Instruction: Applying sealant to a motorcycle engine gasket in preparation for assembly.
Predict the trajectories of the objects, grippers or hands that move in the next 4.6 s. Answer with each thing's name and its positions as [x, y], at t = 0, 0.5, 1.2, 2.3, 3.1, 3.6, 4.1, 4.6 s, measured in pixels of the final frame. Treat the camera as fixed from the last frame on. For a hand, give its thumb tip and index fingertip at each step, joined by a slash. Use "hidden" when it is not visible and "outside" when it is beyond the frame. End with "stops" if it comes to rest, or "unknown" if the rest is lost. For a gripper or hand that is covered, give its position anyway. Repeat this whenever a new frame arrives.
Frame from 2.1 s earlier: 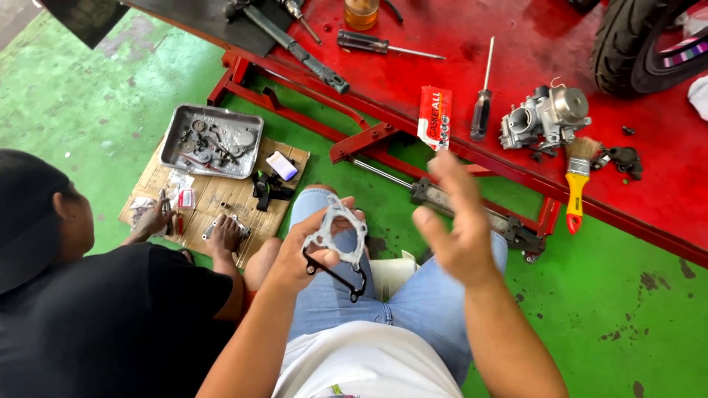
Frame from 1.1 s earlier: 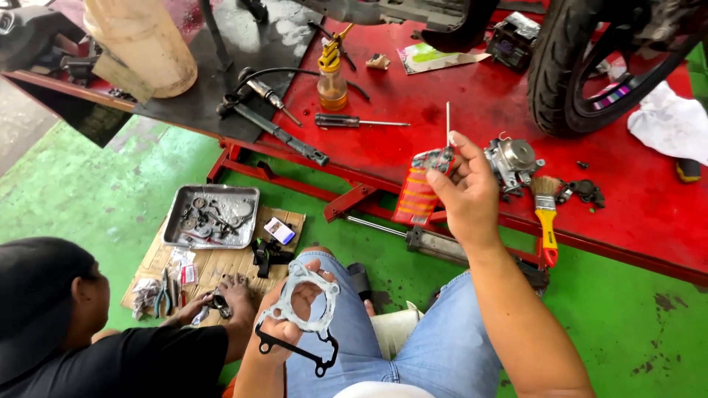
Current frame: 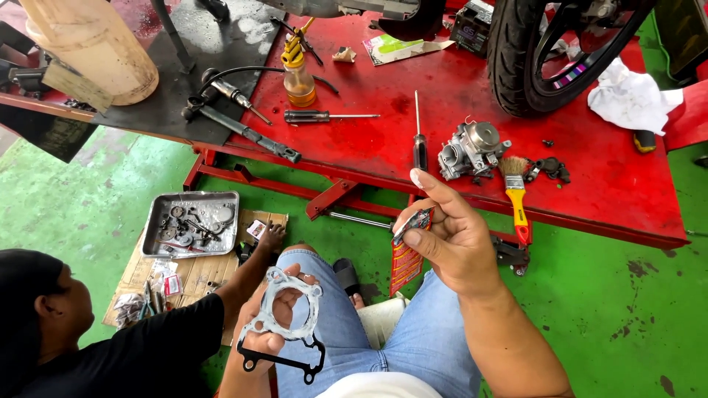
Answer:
metal engine cylinder gasket: [285, 322] [290, 319] [285, 316] [295, 310] [303, 302] [306, 300] [297, 296] [286, 302]
red sealant packet: [407, 253] [423, 239] [418, 250] [396, 261] [394, 143] [381, 160] [382, 169] [382, 169]
left hand: [277, 338]/[292, 267] [283, 334]/[297, 265] [160, 283]/[163, 239] [50, 326]/[67, 267] [59, 332]/[57, 281] [63, 332]/[62, 283] [62, 332]/[73, 280] [262, 243]/[320, 229]
right hand: [407, 236]/[417, 173] [424, 223]/[433, 183] [415, 224]/[419, 190] [408, 231]/[406, 219] [412, 127]/[427, 103] [377, 182]/[360, 167] [372, 215]/[369, 170] [422, 288]/[404, 228]

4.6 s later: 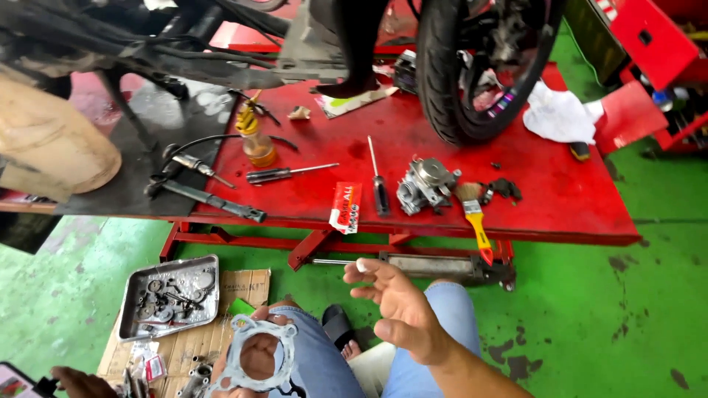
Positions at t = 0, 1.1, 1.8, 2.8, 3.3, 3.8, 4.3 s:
metal engine cylinder gasket: [257, 359] [265, 379] [268, 375] [264, 386] [265, 374] [269, 367] [273, 370]
left hand: [225, 304]/[285, 279] outside/[259, 308] outside/[261, 308] outside/[243, 322] outside/[250, 315] [264, 382]/[269, 308] [260, 377]/[286, 309]
right hand: [378, 322]/[358, 266] outside/[314, 377] outside/[304, 374] outside/[296, 381] outside/[294, 385] outside/[296, 388] outside/[306, 384]

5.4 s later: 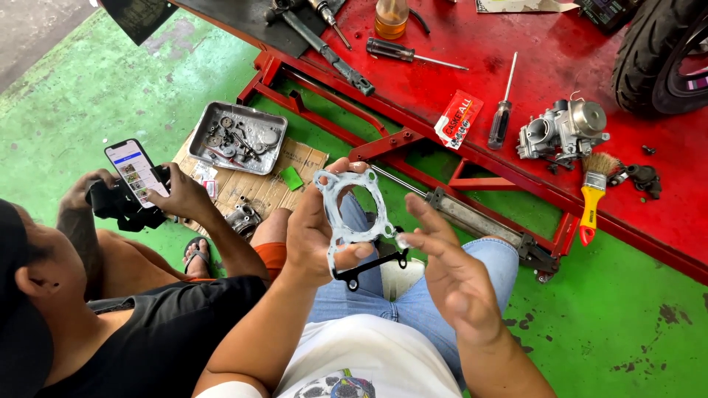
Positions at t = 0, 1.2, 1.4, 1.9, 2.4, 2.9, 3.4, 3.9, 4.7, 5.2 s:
metal engine cylinder gasket: [358, 226] [352, 213] [349, 211] [349, 213] [348, 211] [353, 212] [350, 209] [343, 219] stops
left hand: [365, 251]/[343, 164] [348, 220]/[363, 165] [344, 219]/[359, 163] [342, 228]/[357, 161] [343, 225]/[356, 161] [350, 227]/[359, 164] [363, 231]/[332, 161] [355, 238]/[321, 164] [366, 244]/[326, 170] [360, 241]/[318, 170]
right hand: [451, 297]/[402, 239] [406, 308]/[387, 246] [404, 311]/[386, 244] [429, 312]/[398, 242] [411, 317]/[391, 251] [407, 314]/[393, 248] [408, 296]/[391, 232] [418, 302]/[391, 229] stops

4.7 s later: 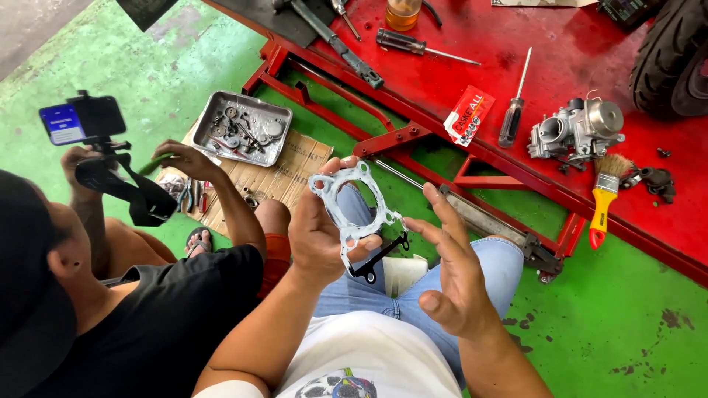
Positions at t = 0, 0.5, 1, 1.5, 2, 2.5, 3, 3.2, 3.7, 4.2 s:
metal engine cylinder gasket: [357, 219] [354, 215] [365, 228] [369, 236] [366, 231] [358, 224] [354, 218] [352, 215] [346, 208] [347, 210]
left hand: [374, 241]/[336, 165] [369, 238]/[327, 165] [393, 255]/[331, 196] [398, 260]/[338, 226] [394, 244]/[331, 219] [391, 242]/[323, 217] [385, 229]/[323, 218] [382, 224]/[320, 212] [374, 214]/[309, 202] [378, 227]/[303, 196]
right hand: [426, 298]/[403, 223] [430, 299]/[403, 223] [444, 291]/[404, 218] [452, 294]/[403, 221] [440, 306]/[394, 228] [436, 313]/[391, 236] [434, 323]/[389, 241] [426, 330]/[389, 240] [404, 355]/[384, 246] [424, 367]/[397, 263]

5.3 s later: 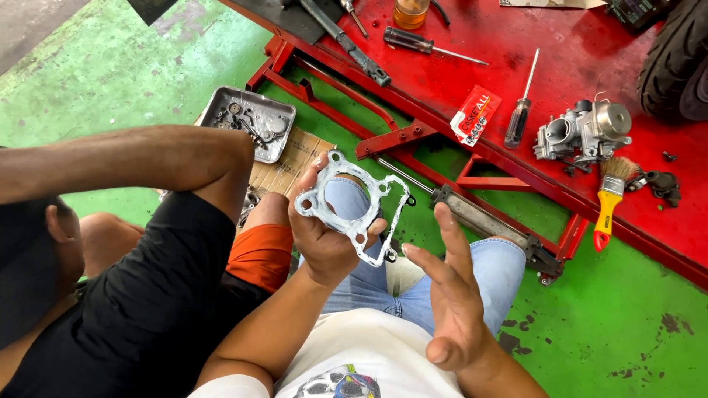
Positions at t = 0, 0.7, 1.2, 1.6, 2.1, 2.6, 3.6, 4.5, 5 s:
metal engine cylinder gasket: [354, 207] [353, 205] [361, 217] [364, 223] [361, 222] [354, 216] [355, 214] [364, 218] [365, 214]
left hand: [381, 230]/[313, 176] [379, 230]/[314, 174] [382, 246]/[324, 181] [383, 257]/[330, 182] [376, 255]/[329, 175] [364, 238]/[321, 164] [361, 234]/[328, 163] [377, 244]/[338, 170] [390, 240]/[336, 175]
right hand: [438, 351]/[408, 252] [407, 351]/[383, 267] [430, 326]/[416, 239] [427, 317]/[405, 244] [439, 314]/[416, 236] [431, 323]/[409, 247] [416, 333]/[411, 246] [397, 354]/[389, 254] [403, 362]/[384, 266]

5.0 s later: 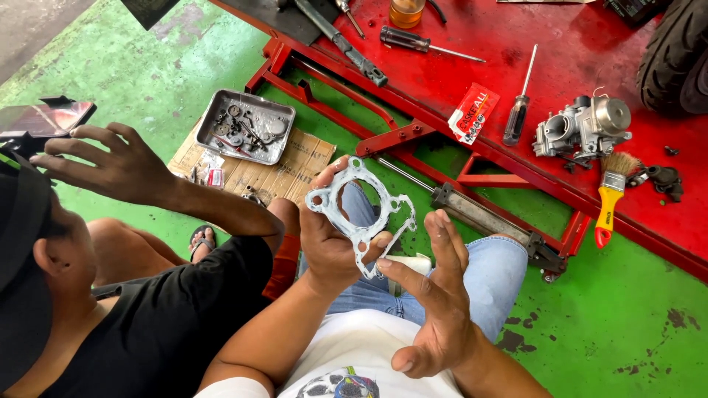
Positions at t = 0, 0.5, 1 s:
right hand: [401, 363]/[382, 266] [403, 332]/[390, 248] [414, 311]/[406, 236]

